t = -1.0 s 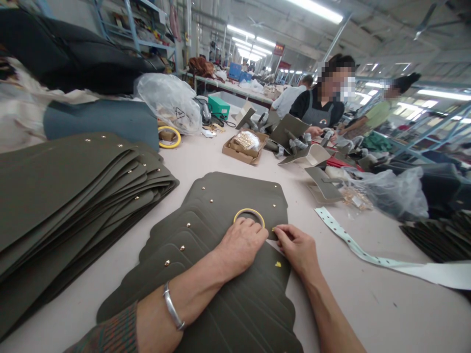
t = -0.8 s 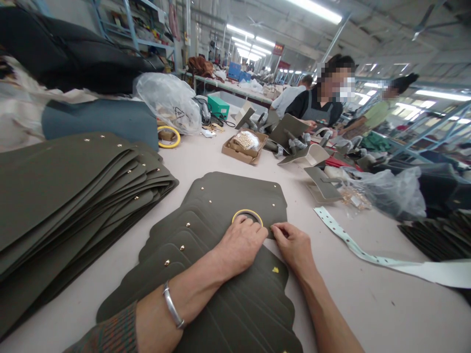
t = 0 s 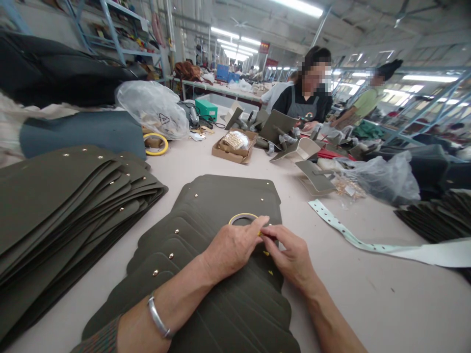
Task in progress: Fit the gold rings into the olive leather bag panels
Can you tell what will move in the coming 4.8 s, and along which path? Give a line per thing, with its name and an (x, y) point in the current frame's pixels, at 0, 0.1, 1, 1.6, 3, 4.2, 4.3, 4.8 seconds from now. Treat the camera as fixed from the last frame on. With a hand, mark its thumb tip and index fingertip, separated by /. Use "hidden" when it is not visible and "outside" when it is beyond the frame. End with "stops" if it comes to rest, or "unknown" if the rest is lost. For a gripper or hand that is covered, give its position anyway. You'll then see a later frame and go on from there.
yellow tape roll: (244, 225) (245, 224) (237, 220) (235, 221) (239, 220) (232, 219) stops
left hand: (260, 239)/(268, 218) (260, 239)/(267, 221) (251, 235)/(252, 238) (248, 236)/(251, 239) (254, 231)/(261, 213) (248, 232)/(248, 236) stops
right hand: (268, 238)/(260, 235) (267, 237)/(259, 238) (272, 224)/(271, 228) (272, 227)/(272, 231) (262, 229)/(256, 227) (263, 221)/(262, 222) (262, 222)/(260, 223) (266, 220)/(266, 220)

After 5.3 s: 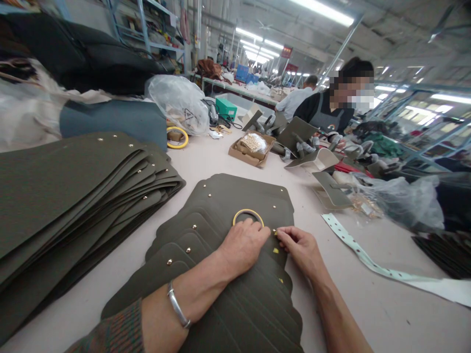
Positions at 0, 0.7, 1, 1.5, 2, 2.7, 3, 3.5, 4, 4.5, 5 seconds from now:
yellow tape roll: (248, 222) (248, 222) (251, 221) (248, 219) (248, 220) (258, 226) (259, 226) (257, 223) (250, 223) stops
left hand: (263, 238)/(263, 241) (262, 239)/(263, 242) (262, 239)/(264, 243) (259, 234)/(263, 240) (264, 233)/(265, 238) (271, 241)/(281, 222) (271, 241)/(278, 233) (274, 241)/(270, 248) (262, 240)/(263, 245) (262, 240)/(262, 243) (264, 238)/(264, 241)
right hand: (279, 231)/(276, 235) (280, 229)/(278, 232) (277, 227)/(272, 228) (276, 232)/(272, 235) (278, 254)/(276, 260) (283, 241)/(275, 235) (280, 242)/(274, 244) (281, 235)/(280, 240) (285, 235)/(282, 241) (285, 236)/(284, 236) (282, 236)/(276, 238)

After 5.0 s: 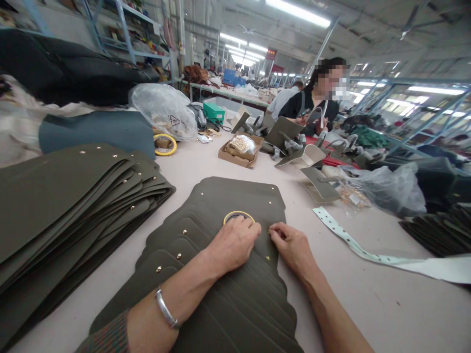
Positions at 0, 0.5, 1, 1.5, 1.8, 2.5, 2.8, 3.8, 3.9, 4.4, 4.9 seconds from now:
yellow tape roll: (238, 224) (243, 217) (243, 219) (245, 219) (248, 225) (247, 225) (242, 223) stops
left hand: (255, 236)/(256, 239) (253, 232)/(261, 230) (254, 233)/(263, 230) (257, 234)/(266, 229) (262, 238)/(275, 223) (261, 237)/(263, 235) (259, 234)/(259, 239) (253, 237)/(255, 241) (254, 237)/(255, 241) (254, 238)/(255, 241) (252, 234)/(255, 237)
right hand: (274, 233)/(269, 235) (276, 234)/(272, 236) (272, 237)/(270, 238) (273, 242)/(269, 246) (274, 245)/(270, 248) (271, 239)/(265, 241) (267, 234)/(264, 238) (274, 224)/(275, 221) (276, 223)/(278, 222) (272, 224)/(269, 226) (274, 240)/(272, 247)

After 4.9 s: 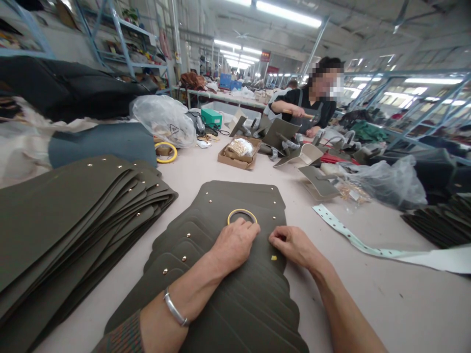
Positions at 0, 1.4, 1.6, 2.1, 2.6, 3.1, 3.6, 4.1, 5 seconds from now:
left hand: (253, 235)/(256, 237) (262, 237)/(269, 220) (262, 238)/(267, 224) (258, 235)/(258, 238) (257, 238)/(257, 240) (255, 238)/(256, 241) (255, 238)/(257, 241) (255, 237)/(256, 240) (253, 236)/(255, 237)
right hand: (275, 240)/(273, 247) (270, 236)/(262, 233) (269, 237)/(263, 239) (267, 236)/(264, 239) (279, 219)/(279, 224) (274, 218)/(273, 219) (276, 221)/(275, 224) (275, 220)/(272, 223) (264, 213)/(258, 209)

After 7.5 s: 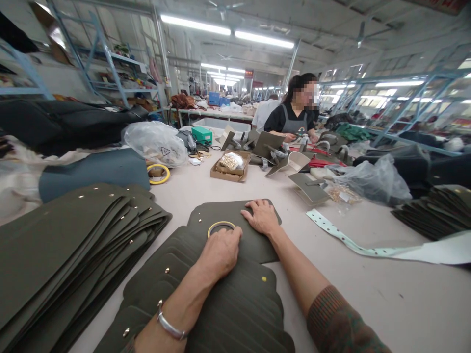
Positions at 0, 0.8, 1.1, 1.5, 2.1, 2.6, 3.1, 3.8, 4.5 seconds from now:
yellow tape roll: (222, 232) (247, 249) (251, 251) (252, 253) (248, 247) (247, 251) stops
olive leather panel with gold studs: (237, 224) (238, 236) stops
left hand: (236, 242)/(239, 242) (258, 260)/(268, 243) (262, 266)/(270, 249) (264, 263)/(266, 266) (267, 260)/(265, 269) (263, 264)/(264, 268) stops
right hand: (243, 212)/(247, 207) (278, 252)/(273, 248) (274, 264)/(267, 259) (277, 266)/(270, 269) (271, 258)/(272, 264) (286, 259)/(288, 268) (284, 279)/(284, 288) (284, 277)/(282, 285) (286, 284)/(281, 286)

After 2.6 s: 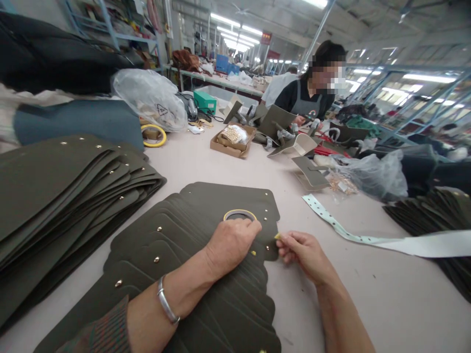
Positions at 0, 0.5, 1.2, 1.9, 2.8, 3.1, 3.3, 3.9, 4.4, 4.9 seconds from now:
yellow tape roll: (240, 221) (240, 220) (237, 219) (237, 220) (247, 214) (249, 221) (250, 222) (251, 224) (237, 219) (236, 219)
left hand: (254, 233)/(254, 237) (251, 235)/(255, 239) (249, 233)/(252, 235) (252, 233)/(253, 236) (257, 229)/(266, 225) (260, 237)/(272, 220) (261, 238)/(271, 227) (263, 237)/(262, 241) (252, 232)/(252, 234) (253, 232)/(252, 234)
right hand: (278, 231)/(277, 240) (272, 248)/(270, 257) (272, 247)/(269, 253) (273, 253)/(268, 254) (275, 250)/(272, 256) (273, 238)/(266, 232) (272, 239)/(264, 239) (271, 231)/(272, 236) (272, 238)/(271, 244) (276, 237)/(274, 235)

